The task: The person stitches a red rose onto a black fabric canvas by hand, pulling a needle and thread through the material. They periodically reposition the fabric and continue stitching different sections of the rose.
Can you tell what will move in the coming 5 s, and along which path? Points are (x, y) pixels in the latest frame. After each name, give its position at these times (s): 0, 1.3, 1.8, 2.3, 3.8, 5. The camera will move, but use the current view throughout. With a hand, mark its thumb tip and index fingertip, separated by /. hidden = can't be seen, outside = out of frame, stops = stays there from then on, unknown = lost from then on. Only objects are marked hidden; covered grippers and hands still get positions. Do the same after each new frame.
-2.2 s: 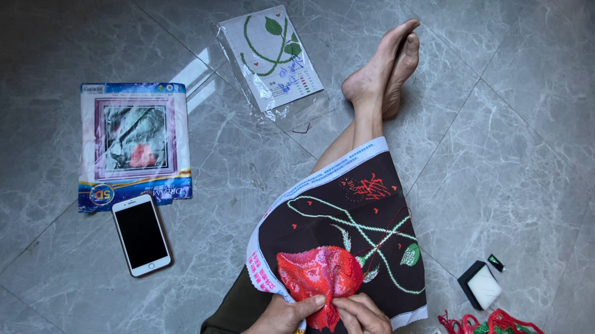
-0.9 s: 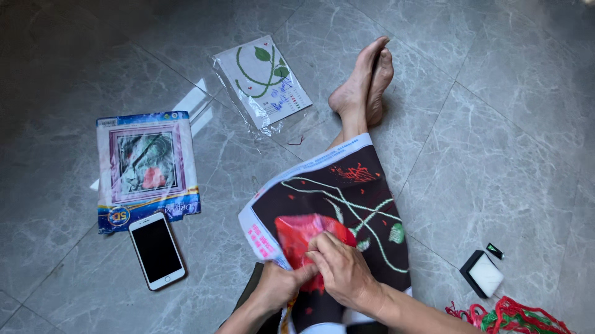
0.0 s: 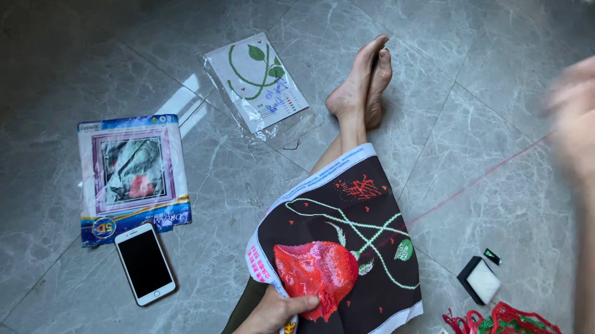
needle with red thread: (550, 135) (323, 254) (334, 304) (332, 303) (331, 304) (338, 309)
left hand: (318, 297)/(310, 259) (327, 297)/(313, 263) (325, 307)/(316, 274) (325, 307)/(316, 272) (325, 307)/(317, 276) (329, 303)/(334, 297)
right hand: (498, 124)/(498, 109) (336, 273)/(325, 256) (340, 312)/(333, 304) (340, 311)/(332, 303) (342, 313)/(331, 305) (341, 313)/(340, 308)

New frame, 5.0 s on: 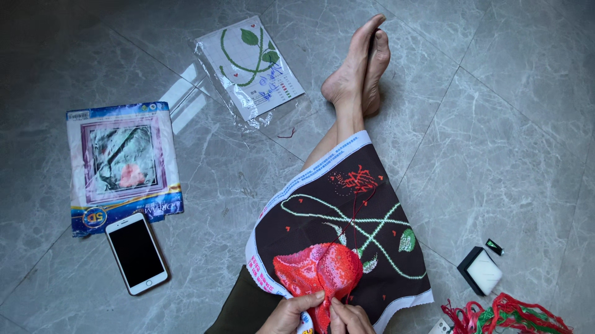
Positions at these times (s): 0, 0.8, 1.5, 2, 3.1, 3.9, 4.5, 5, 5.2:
left hand: (323, 294)/(328, 287) (325, 294)/(331, 280) (324, 293)/(324, 277) (325, 294)/(322, 277) (326, 297)/(325, 281) (326, 298)/(319, 273) (326, 296)/(324, 279) stops
right hand: (335, 304)/(334, 298) (336, 311)/(337, 298) (333, 313)/(335, 296) (333, 313)/(335, 297) (330, 309)/(338, 302) (333, 308)/(338, 310) (337, 311)/(332, 305) stops

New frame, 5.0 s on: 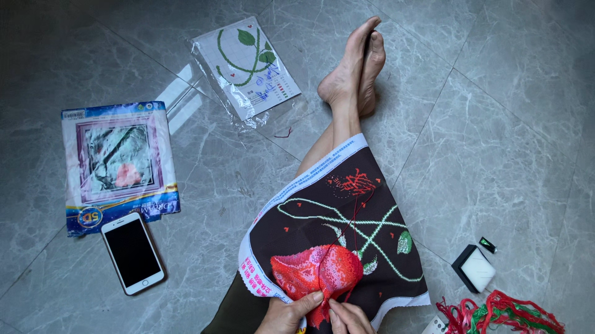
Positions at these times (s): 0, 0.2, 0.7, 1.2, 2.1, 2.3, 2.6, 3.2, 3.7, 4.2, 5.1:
needle with red thread: (329, 300) (328, 299) (328, 302) (328, 302) (329, 304) (331, 295) (313, 287) (313, 251) (365, 279) (317, 253) (490, 130)
left hand: (322, 294)/(319, 276) (322, 295)/(318, 275) (322, 297)/(323, 288) (322, 296)/(323, 287) (324, 298)/(322, 285) (320, 299)/(315, 270) (316, 294)/(309, 277) (315, 295)/(305, 262) (312, 290)/(300, 258) (312, 289)/(308, 261) (293, 274)/(283, 252)
right hand: (332, 308)/(330, 299) (333, 308)/(330, 300) (332, 309)/(329, 305) (332, 309)/(330, 303) (328, 308)/(332, 307) (331, 296)/(333, 288) (314, 287)/(314, 284) (321, 252)/(315, 255) (368, 302)/(358, 283) (321, 257)/(323, 265) (516, 88)/(507, 82)

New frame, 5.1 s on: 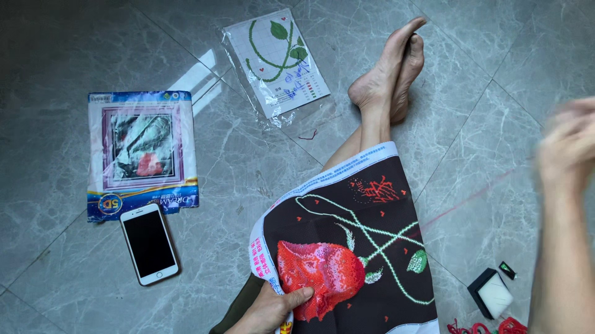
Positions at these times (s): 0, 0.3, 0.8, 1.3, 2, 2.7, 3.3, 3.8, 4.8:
black cross-stitch canvas with red rose: (348, 243) (348, 246) (349, 246) (349, 244) (351, 243) (345, 239) (336, 244) (331, 237) (342, 240)
needle with red thread: (539, 158) (329, 281) (339, 281) (371, 281) (381, 317) (444, 268) (440, 293) (389, 286) outside
left hand: (312, 287)/(300, 259) (324, 305)/(320, 271) (326, 309)/(318, 265) (328, 308)/(316, 274) (233, 237)/(217, 220) (283, 288)/(275, 261) (299, 322)/(301, 304) (290, 326)/(285, 328) (350, 313)/(342, 282)
right hand: (577, 116)/(568, 108) (337, 291)/(326, 280) (342, 279)/(340, 283) (379, 293)/(371, 288) (382, 330)/(379, 325) (450, 270)/(454, 266) (453, 292)/(456, 286) (402, 299)/(399, 294) outside

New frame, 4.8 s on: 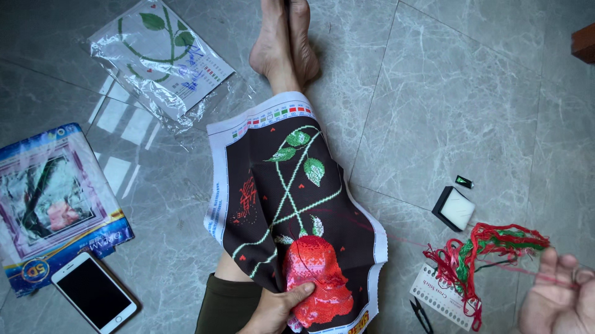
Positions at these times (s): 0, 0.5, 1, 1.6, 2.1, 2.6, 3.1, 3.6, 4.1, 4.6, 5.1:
needle with red thread: (549, 276) hidden hidden (328, 294) (329, 294) (320, 283) (320, 283) (336, 288) (326, 291) stops
left hand: (312, 284)/(303, 256) (308, 275)/(300, 254) (311, 282)/(303, 261) (310, 284)/(308, 266) (310, 285)/(307, 266) (314, 291)/(308, 263) (316, 291)/(306, 260) (316, 291)/(302, 259) (315, 290)/(304, 260) (316, 292)/(303, 262) (314, 289)/(295, 267)

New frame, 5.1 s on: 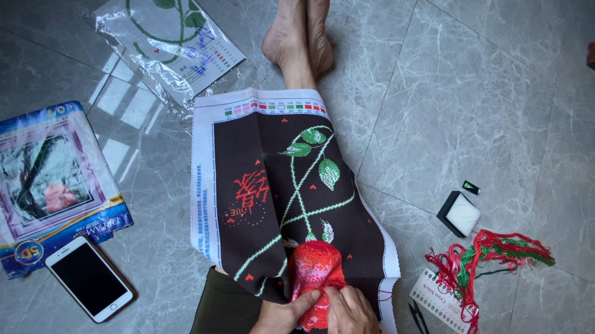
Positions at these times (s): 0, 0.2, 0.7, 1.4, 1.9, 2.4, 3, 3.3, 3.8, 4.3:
black cross-stitch canvas with red rose: (292, 210) (293, 211) (306, 210) stops
needle with red thread: (325, 289) (326, 291) (326, 297) stops
left hand: (317, 289)/(297, 265) (315, 287)/(298, 259) (327, 284)/(305, 260) (325, 297)/(312, 263) (320, 291)/(308, 258) (321, 290)/(313, 261) (323, 291)/(322, 280) (321, 292)/(320, 281) (321, 292)/(321, 289) (321, 291)/(318, 276)
right hand: (334, 298)/(327, 287) (331, 296)/(327, 290) (326, 297)/(325, 296) stops

